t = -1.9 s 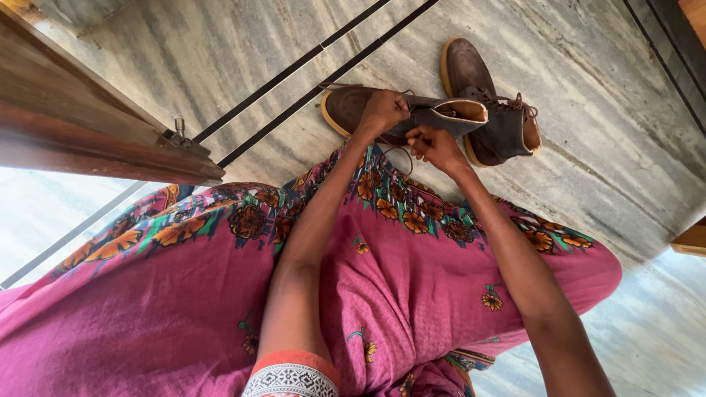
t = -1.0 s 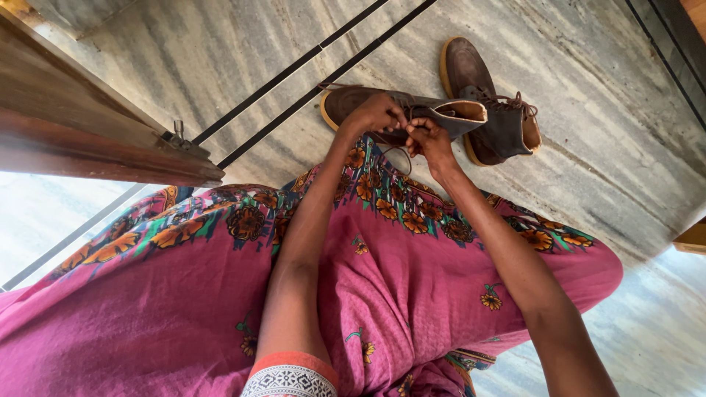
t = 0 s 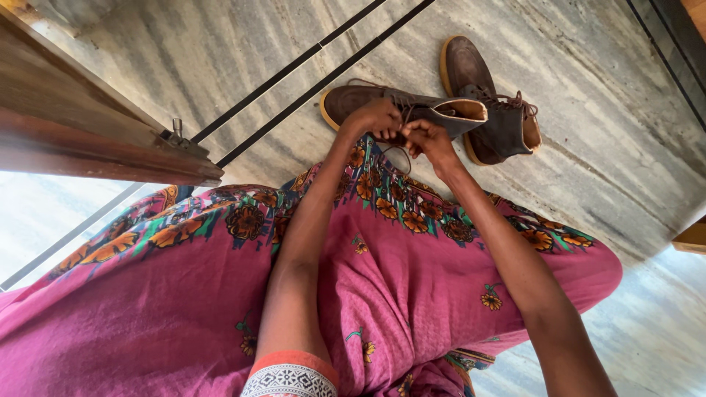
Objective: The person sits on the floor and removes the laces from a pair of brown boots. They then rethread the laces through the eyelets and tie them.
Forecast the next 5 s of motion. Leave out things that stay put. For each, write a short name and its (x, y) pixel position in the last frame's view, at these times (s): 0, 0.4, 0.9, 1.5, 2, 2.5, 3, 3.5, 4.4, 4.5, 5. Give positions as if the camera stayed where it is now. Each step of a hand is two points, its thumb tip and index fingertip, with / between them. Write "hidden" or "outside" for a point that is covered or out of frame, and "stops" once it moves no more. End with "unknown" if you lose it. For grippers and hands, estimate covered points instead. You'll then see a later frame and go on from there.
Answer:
left hand: (400, 127)/(399, 130) (402, 125)/(400, 129) (405, 162)/(402, 164) (401, 130)/(399, 133) (401, 159)/(399, 161) (404, 124)/(402, 128) (391, 95)/(395, 97) (400, 101)/(407, 94) (404, 102)/(400, 101) (406, 105)/(402, 104) (405, 108)/(402, 109)
right hand: (407, 132)/(405, 132) (396, 149)/(392, 148) (408, 130)/(406, 132) (397, 158)/(393, 159) (407, 132)/(405, 135) (398, 157)/(396, 158) (404, 169)/(405, 171) (413, 131)/(415, 110) (409, 140)/(410, 121) (409, 140)/(410, 121) (414, 123)/(413, 102)

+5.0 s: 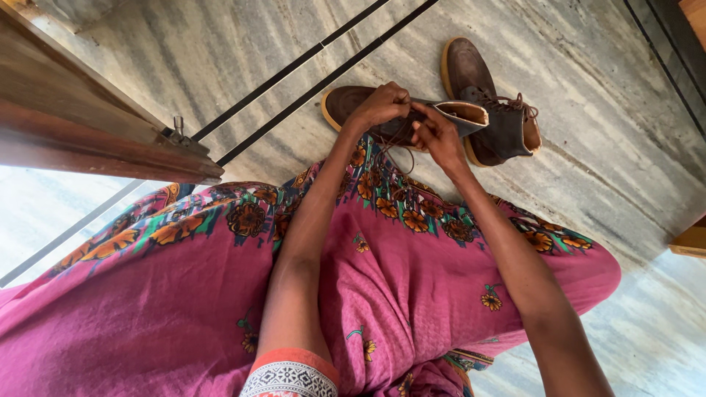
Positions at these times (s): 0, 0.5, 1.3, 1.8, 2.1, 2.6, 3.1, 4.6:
brown shoelace: (402, 128) (404, 118) (402, 131) (403, 131) (405, 130) (407, 116) (418, 97) (406, 116)
left hand: (406, 111)/(403, 111) (399, 104)/(400, 99) (413, 111)/(407, 110) (414, 102)/(417, 101) (416, 118)/(418, 108) (413, 107)/(412, 105) (409, 120)/(414, 111) (412, 103)/(412, 103)
right hand: (415, 125)/(415, 105) (410, 123)/(408, 120) (415, 117)/(412, 101) (414, 120)/(408, 120) (421, 112)/(413, 110) (407, 125)/(405, 116) (421, 112)/(412, 110) (419, 113)/(415, 97)

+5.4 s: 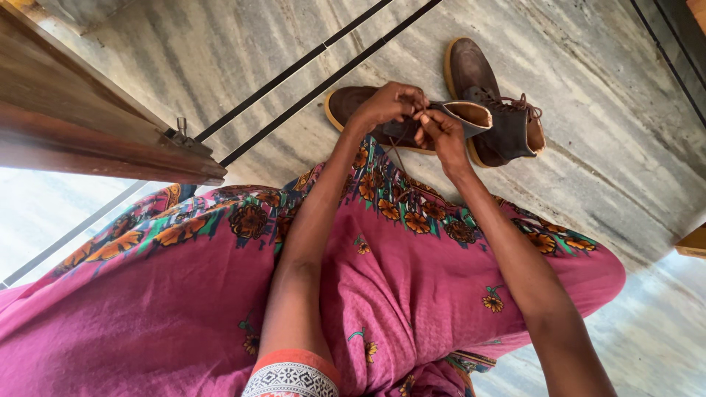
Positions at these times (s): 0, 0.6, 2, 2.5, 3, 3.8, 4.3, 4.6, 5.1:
brown leather boot: (406, 129) (407, 128) (411, 121) (416, 110) (416, 117) stops
brown shoelace: (408, 121) (419, 79) (388, 82) (402, 104) (404, 115) (406, 111) (405, 118) stops
left hand: (413, 109)/(423, 106) (415, 110)/(416, 111) (408, 113)/(405, 108) (396, 139)/(403, 132) (399, 109)/(395, 120) (403, 166)/(400, 167) (405, 134)/(402, 139) (397, 139)/(396, 144) (405, 171)/(404, 175)
right hand: (424, 117)/(415, 119) (421, 119)/(427, 97) (416, 134)/(417, 117) (415, 122)/(408, 119) (392, 141)/(391, 143) (409, 129)/(405, 134) (386, 164)/(383, 165) (400, 155)/(399, 161) (409, 139)/(406, 144)

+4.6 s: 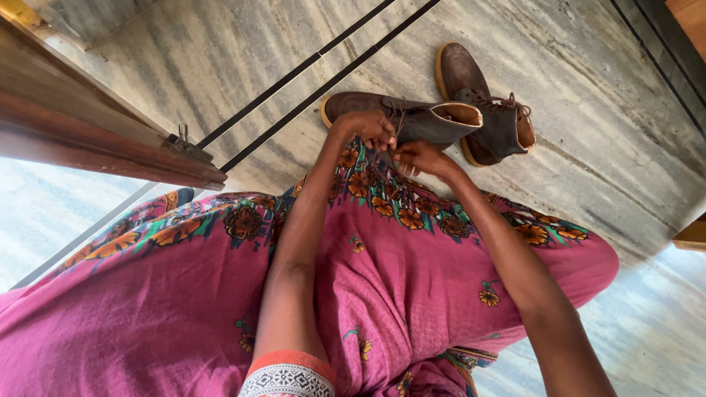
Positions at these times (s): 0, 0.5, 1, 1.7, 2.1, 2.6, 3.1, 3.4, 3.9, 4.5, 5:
brown leather boot: (410, 124) (408, 119) (408, 122) (408, 122) (402, 118) (400, 122) (399, 123) (400, 123) (396, 121) (397, 128) (392, 127)
brown shoelace: (398, 121) (400, 118) (398, 120) (386, 129) (384, 124) (385, 129) (390, 127) (395, 130) (394, 135) (398, 132) (398, 126)
left hand: (392, 141)/(392, 146) (401, 172)/(401, 176) (398, 136)/(392, 144) (364, 122)/(359, 133) (369, 104)/(361, 99) (387, 106)/(389, 111) (396, 109)/(398, 114) (399, 102)/(403, 108) (399, 99)/(402, 108) (406, 114)/(403, 114) (407, 94)/(407, 97)
right hand: (396, 156)/(394, 162) (403, 140)/(401, 145) (385, 156)/(389, 163) (395, 166)/(394, 167) (401, 136)/(399, 121) (406, 131)/(410, 116) (405, 133)/(409, 119) (405, 137)/(411, 120) (399, 129)/(402, 111) (417, 109)/(411, 102) (403, 123)/(398, 122)

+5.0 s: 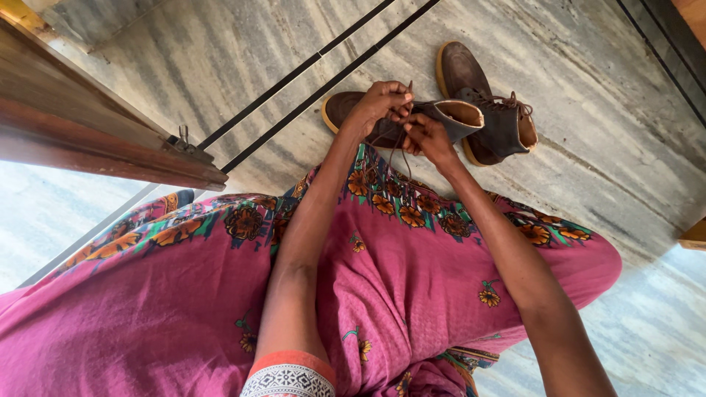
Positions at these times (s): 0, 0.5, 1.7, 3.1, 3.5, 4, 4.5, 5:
brown shoelace: (402, 128) (407, 123) (420, 93) (385, 85) (396, 101) (390, 96) stops
left hand: (411, 97)/(411, 100) (410, 121)/(411, 117) (413, 115)/(414, 113) (406, 109)/(406, 109) (394, 91)/(395, 92) (378, 82)/(372, 78) (391, 104)/(389, 104) (394, 114)/(388, 121)
right hand: (407, 126)/(401, 124) (423, 110)/(415, 108) (427, 107)/(417, 105) (412, 128)/(413, 108) (409, 130)/(411, 127) (408, 139)/(408, 120) (405, 144)/(404, 122) (404, 143)/(402, 135)

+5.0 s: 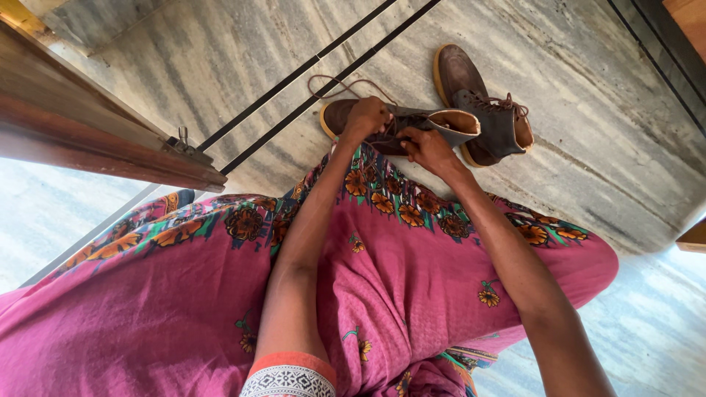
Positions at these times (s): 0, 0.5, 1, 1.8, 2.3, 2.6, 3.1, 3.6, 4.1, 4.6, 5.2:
brown leather boot: (402, 125) (402, 125) (399, 131) (403, 138) (396, 134) (393, 129) (402, 137) (392, 130) (400, 139) (393, 133) (394, 126)
brown shoelace: (387, 97) (386, 95) (384, 96) (383, 95) (402, 93) (404, 114) (395, 86) (405, 113) (385, 90) (391, 87) (387, 98)
left hand: (391, 116)/(385, 123) (400, 115)/(387, 116) (402, 122)/(397, 123) (402, 126)/(409, 118) (408, 97)/(409, 99) (412, 88)/(418, 90) (410, 118)/(413, 118) (420, 84)/(425, 86) (412, 121)/(413, 123) (402, 102)/(403, 106) (376, 80)/(381, 80)
right hand: (402, 145)/(399, 137) (402, 146)/(398, 137) (399, 149)/(397, 133) (421, 107)/(414, 109) (407, 120)/(403, 110) (397, 130)/(391, 132) (426, 104)/(416, 101) (399, 127)/(392, 130) (424, 104)/(415, 105) (402, 129)/(401, 112) (396, 141)/(397, 134)

